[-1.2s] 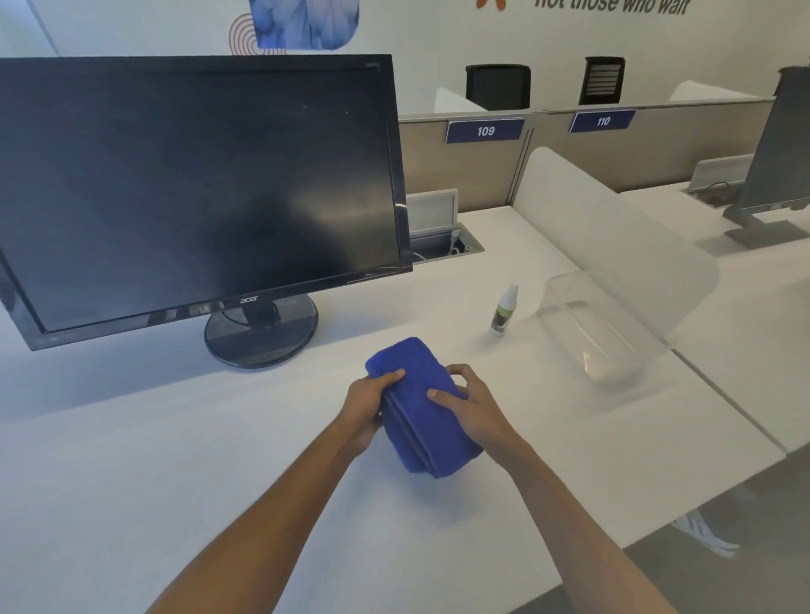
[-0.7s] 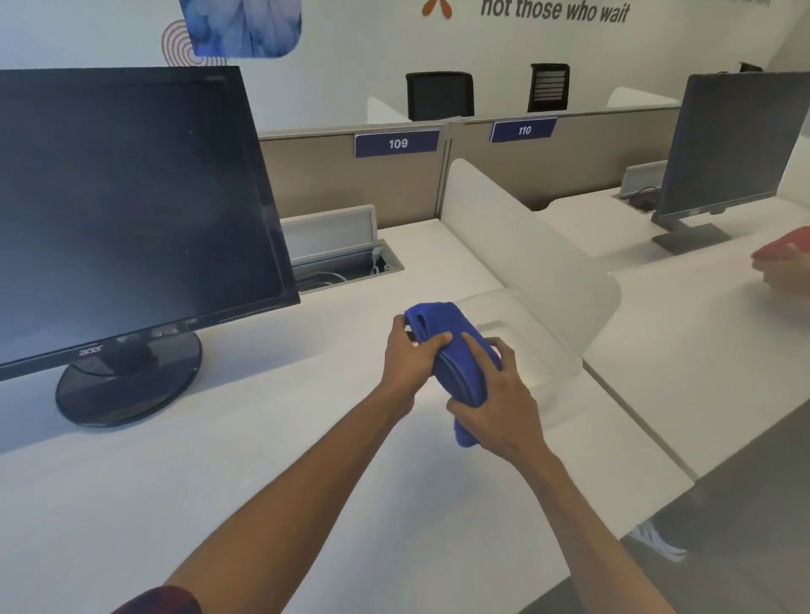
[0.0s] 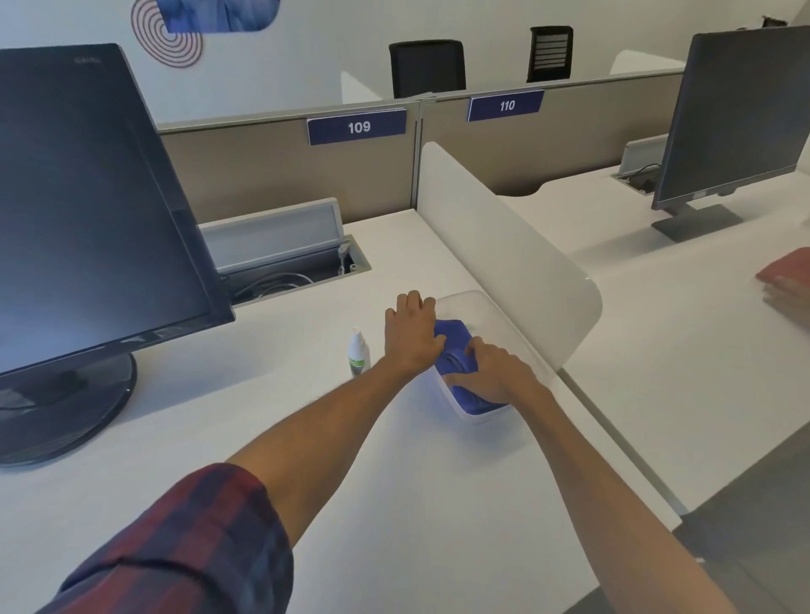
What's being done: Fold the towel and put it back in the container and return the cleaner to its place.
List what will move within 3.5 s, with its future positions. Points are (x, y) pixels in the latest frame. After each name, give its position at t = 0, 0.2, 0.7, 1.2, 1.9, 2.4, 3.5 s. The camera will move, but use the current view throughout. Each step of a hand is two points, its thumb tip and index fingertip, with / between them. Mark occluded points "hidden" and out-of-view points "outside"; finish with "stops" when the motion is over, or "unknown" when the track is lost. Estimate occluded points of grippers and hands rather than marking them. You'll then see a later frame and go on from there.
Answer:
small white cleaner spray bottle: (359, 354) (359, 354) (359, 354) (359, 354) (310, 380) (311, 366) (478, 316)
left hand: (439, 333)/(429, 311) (430, 332)/(427, 322) (417, 335)/(418, 324) (364, 408)/(366, 391) (319, 432)/(293, 394) (319, 433)/(291, 394) (335, 418)/(307, 381)
right hand: (447, 376)/(468, 362) (458, 362)/(462, 361) (473, 385)/(459, 375) (363, 338)/(375, 320) (307, 375)/(323, 354) (303, 379)/(322, 367) (469, 321)/(487, 312)

